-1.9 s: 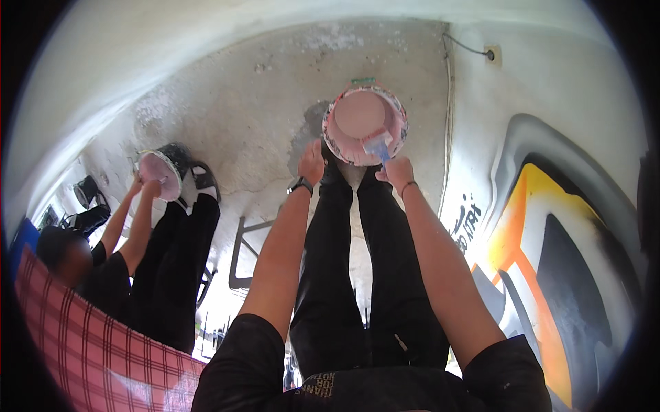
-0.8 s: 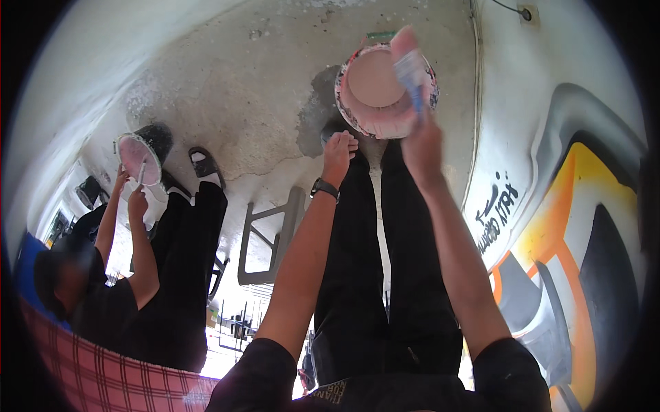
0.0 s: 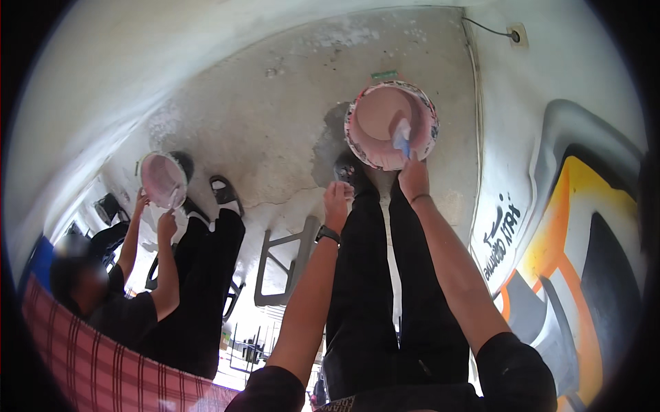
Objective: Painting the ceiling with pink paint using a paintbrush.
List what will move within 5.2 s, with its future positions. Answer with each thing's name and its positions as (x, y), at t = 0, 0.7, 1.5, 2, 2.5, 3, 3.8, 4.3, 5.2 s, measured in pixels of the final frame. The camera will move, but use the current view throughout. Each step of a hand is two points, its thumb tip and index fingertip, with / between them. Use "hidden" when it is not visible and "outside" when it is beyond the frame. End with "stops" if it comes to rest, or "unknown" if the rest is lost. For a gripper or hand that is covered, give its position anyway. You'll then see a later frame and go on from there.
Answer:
wide paintbrush with blue handle: (404, 140) (422, 175) hidden hidden hidden hidden hidden hidden hidden
left hand: (336, 181)/(344, 185) (300, 228)/(310, 238) unknown
right hand: (401, 158)/(405, 149) (434, 188)/(428, 193) unknown

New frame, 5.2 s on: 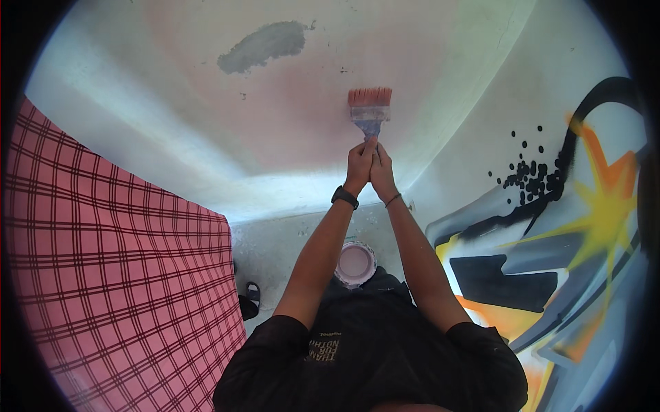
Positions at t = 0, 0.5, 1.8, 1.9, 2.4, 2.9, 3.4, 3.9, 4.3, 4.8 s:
wide paintbrush with blue handle: (369, 122) (386, 164) (338, 146) (367, 147) (376, 144) (311, 156) (344, 148) (409, 144) (440, 82) (455, 41)
left hand: (374, 138)/(375, 155) (396, 170)/(393, 185) (352, 156)/(358, 171) (379, 157)/(383, 172) (376, 164)/(378, 173) (316, 169)/(322, 178) (356, 156)/(363, 167) (415, 154)/(418, 166) (442, 82)/(459, 97) (460, 38)/(477, 60)
right hand: (375, 149)/(368, 142) (384, 180)/(386, 175) (351, 174)/(353, 158) (375, 174)/(378, 161) (370, 172)/(379, 160) (319, 183)/(321, 171) (360, 172)/(360, 160) (411, 168)/(416, 156) (448, 110)/(451, 91) (463, 76)/(469, 52)

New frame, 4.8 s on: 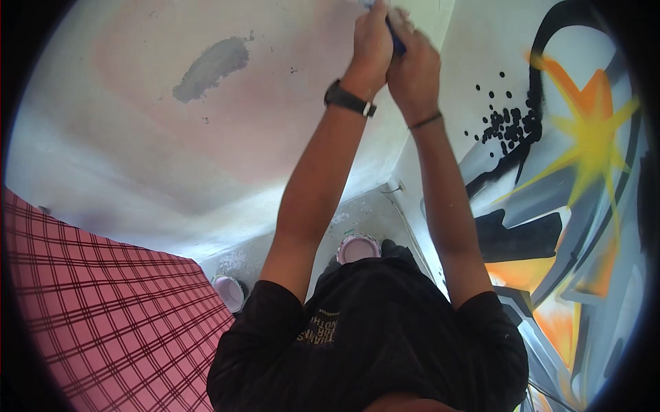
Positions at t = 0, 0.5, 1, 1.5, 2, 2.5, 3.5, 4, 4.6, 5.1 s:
wide paintbrush with blue handle: (375, 6) (362, 133) (366, 143) (272, 173) (291, 165) (365, 123) (313, 137) (340, 121) (253, 170) (345, 133)
left hand: (380, 2)/(407, 18) (368, 137)/(380, 144) (370, 157)/(365, 171) (279, 184)/(288, 193) (307, 170)/(316, 182) (370, 139)/(368, 153) (331, 142)/(336, 159) (348, 133)/(350, 151) (271, 171)/(284, 180) (356, 139)/(359, 158)
right hand: (395, 39)/(394, 12) (375, 157)/(373, 142) (354, 169)/(363, 157) (276, 208)/(280, 191) (307, 191)/(307, 174) (352, 154)/(364, 139) (331, 164)/(334, 147) (335, 153)/(347, 139) (282, 192)/(278, 178) (351, 160)/(357, 146)

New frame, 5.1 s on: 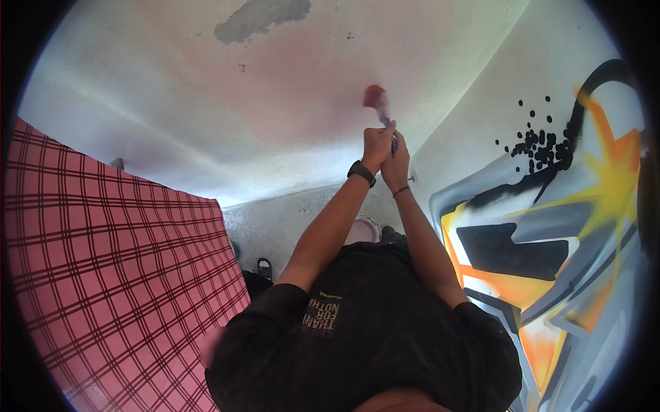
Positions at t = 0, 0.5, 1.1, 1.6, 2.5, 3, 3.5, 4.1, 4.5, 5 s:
wide paintbrush with blue handle: (383, 112) (338, 111) (313, 125) (390, 107) (341, 133) (370, 91) (454, 14) (397, 67) (360, 118) (398, 116)
left hand: (392, 120)/(392, 141) (342, 124)/(345, 142) (327, 131)/(337, 149) (400, 118)/(398, 140) (341, 136)/(355, 142) (376, 97)/(390, 112) (452, 22)/(460, 41) (396, 78)/(413, 96) (361, 125)/(376, 137) (395, 134)/(397, 144)
right hand: (385, 140)/(392, 128) (330, 148)/(343, 130) (329, 156)/(329, 137) (391, 138)/(399, 124) (350, 156)/(350, 138) (373, 128)/(381, 107) (434, 57)/(455, 33) (394, 116)/(406, 89) (363, 155)/(370, 131) (379, 147)/(396, 132)

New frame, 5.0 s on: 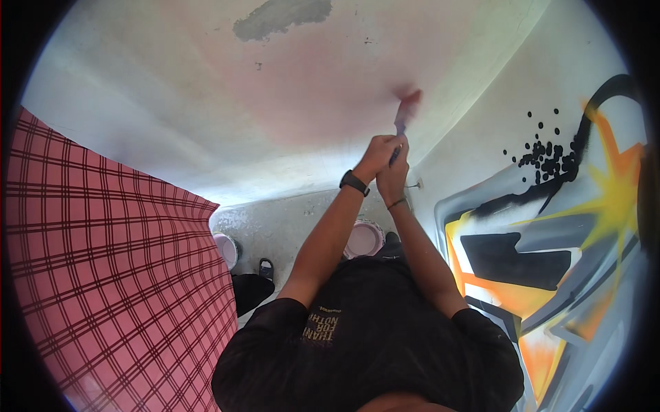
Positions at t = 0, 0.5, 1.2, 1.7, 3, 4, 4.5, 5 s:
wide paintbrush with blue handle: (402, 121) (310, 123) (388, 115) (335, 113) (365, 113) (382, 116) (365, 108) (288, 139)
left hand: (399, 139)/(400, 149) (310, 141)/(319, 148) (397, 130)/(403, 141) (330, 130)/(338, 140) (360, 128)/(364, 139) (390, 132)/(395, 141) (366, 125)/(371, 138) (304, 145)/(316, 154)
right hand: (381, 151)/(400, 136) (310, 159)/(320, 141) (390, 146)/(397, 127) (328, 151)/(337, 134) (353, 143)/(366, 128) (386, 146)/(394, 129) (354, 147)/(369, 129) (312, 170)/(309, 147)

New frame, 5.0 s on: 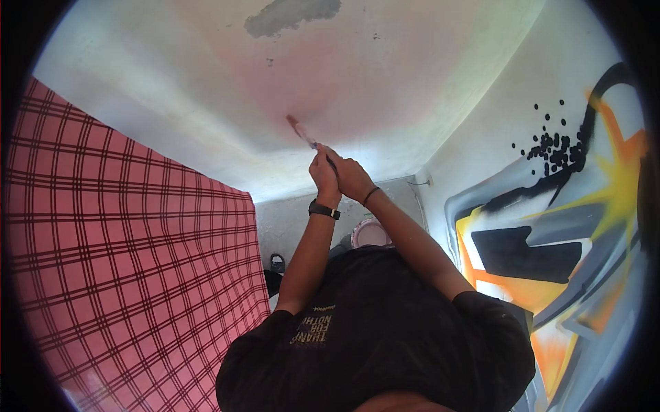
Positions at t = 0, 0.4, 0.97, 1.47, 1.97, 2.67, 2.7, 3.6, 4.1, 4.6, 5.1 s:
wide paintbrush with blue handle: (306, 137) (400, 112) (360, 117) (367, 114) (443, 124) (362, 116) (369, 116) (399, 112) (331, 139) (387, 117) (450, 126)
left hand: (323, 143)/(335, 152) (409, 123)/(413, 137) (370, 136)/(377, 146) (381, 122)/(390, 132) (445, 135)/(445, 149) (375, 124)/(385, 134) (381, 123)/(390, 134) (400, 128)/(402, 143) (343, 148)/(355, 159) (397, 125)/(405, 139) (453, 134)/(449, 149)
right hand: (331, 167)/(328, 145) (403, 141)/(409, 126) (371, 155)/(375, 137) (386, 141)/(386, 126) (436, 148)/(443, 138) (382, 142)/(382, 128) (388, 142)/(388, 129) (388, 149)/(401, 135) (356, 170)/(355, 154) (401, 148)/(405, 132) (437, 148)/(451, 141)

